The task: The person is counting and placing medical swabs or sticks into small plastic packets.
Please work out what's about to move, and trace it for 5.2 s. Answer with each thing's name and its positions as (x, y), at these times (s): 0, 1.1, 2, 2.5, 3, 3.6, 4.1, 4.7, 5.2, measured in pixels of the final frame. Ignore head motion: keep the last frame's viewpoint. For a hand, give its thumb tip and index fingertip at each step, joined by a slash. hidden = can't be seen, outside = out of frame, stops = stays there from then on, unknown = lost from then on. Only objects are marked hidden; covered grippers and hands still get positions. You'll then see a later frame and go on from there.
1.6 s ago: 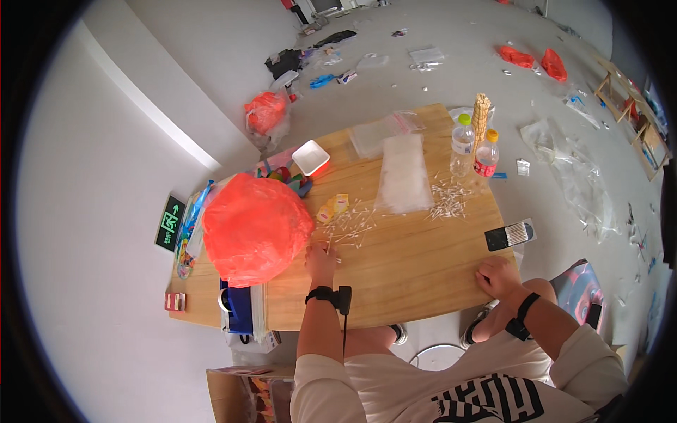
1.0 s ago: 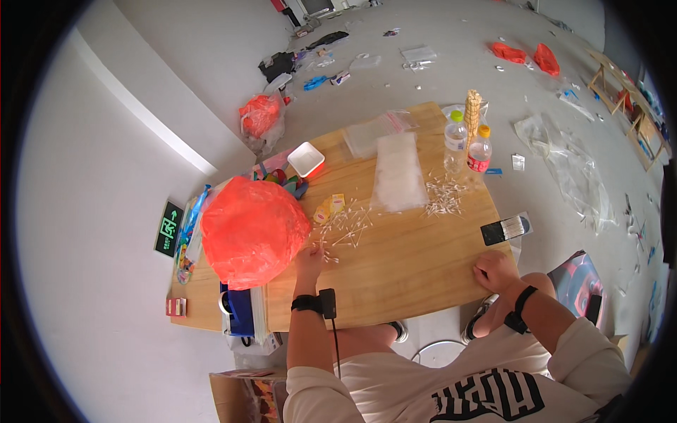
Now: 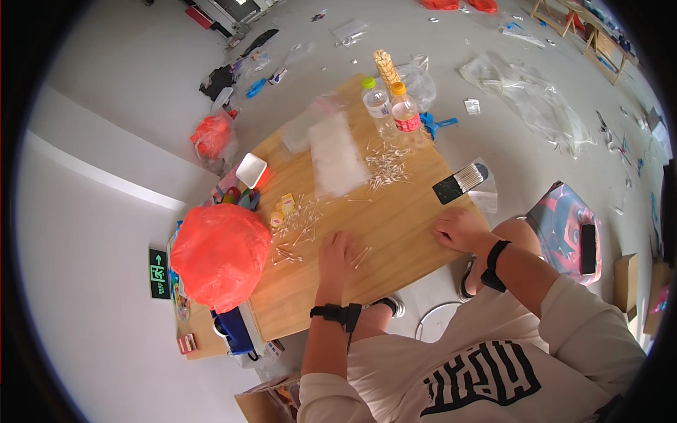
bunch of cotton swabs: (361, 256) (347, 250) (348, 249) (352, 247) (355, 249) stops
left hand: (353, 245)/(351, 235) (344, 242)/(342, 238) (334, 250)/(331, 248) (354, 252)/(350, 246) (368, 255)/(345, 240) (379, 256)/(359, 238) (314, 254)/(301, 249) (282, 262)/(279, 264) (285, 261)/(284, 263)

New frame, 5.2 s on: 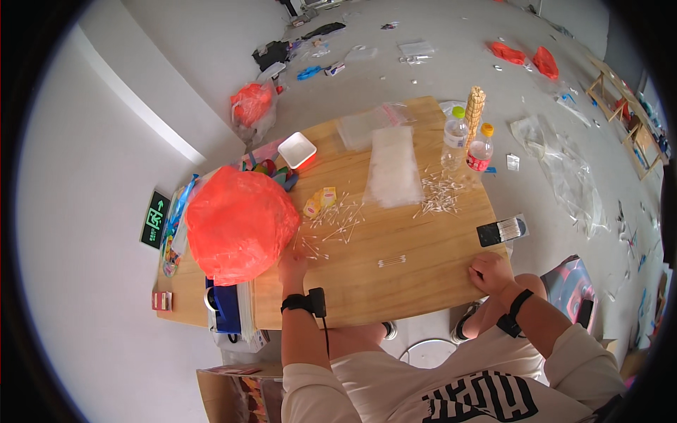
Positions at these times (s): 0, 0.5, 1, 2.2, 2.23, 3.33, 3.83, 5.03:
small bunch of cotton swabs: (310, 251) (309, 250) (315, 253) (337, 282) (342, 284) (359, 256) (390, 251) hidden
left hand: (301, 252)/(298, 253) (303, 250)/(303, 244) (317, 264)/(311, 241) (347, 297)/(337, 270) (351, 298)/(341, 271) (356, 259)/(353, 257) (382, 248)/(380, 247) (385, 273)/(379, 249)

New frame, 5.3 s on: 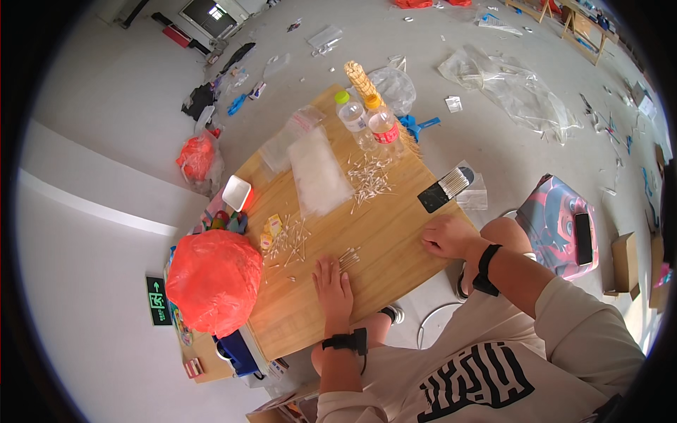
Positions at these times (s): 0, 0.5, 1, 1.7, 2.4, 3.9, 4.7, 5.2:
left hand: (344, 275)/(333, 258) (340, 271)/(333, 255) (341, 273)/(331, 256) (350, 267)/(343, 254) (346, 260)/(336, 247) (294, 249)/(290, 247) (296, 254)/(292, 257) (293, 255)/(291, 262)

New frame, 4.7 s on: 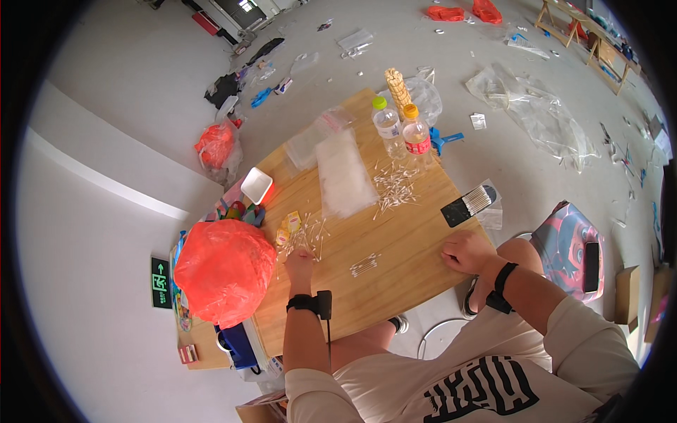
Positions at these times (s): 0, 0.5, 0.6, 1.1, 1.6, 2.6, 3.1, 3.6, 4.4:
few cotton swabs: (308, 255) (302, 256) (307, 251) (359, 250) (363, 252) hidden hidden hidden hidden
single cotton swab: hidden hidden hidden hidden hidden (320, 241) (350, 244) hidden hidden
left hand: (310, 252)/(306, 255) (307, 253)/(304, 260) (310, 251)/(308, 256) (355, 255)/(351, 251) (360, 254)/(356, 250) (337, 248)/(331, 246) (343, 250)/(340, 250) (386, 269)/(362, 249) (388, 274)/(368, 253)

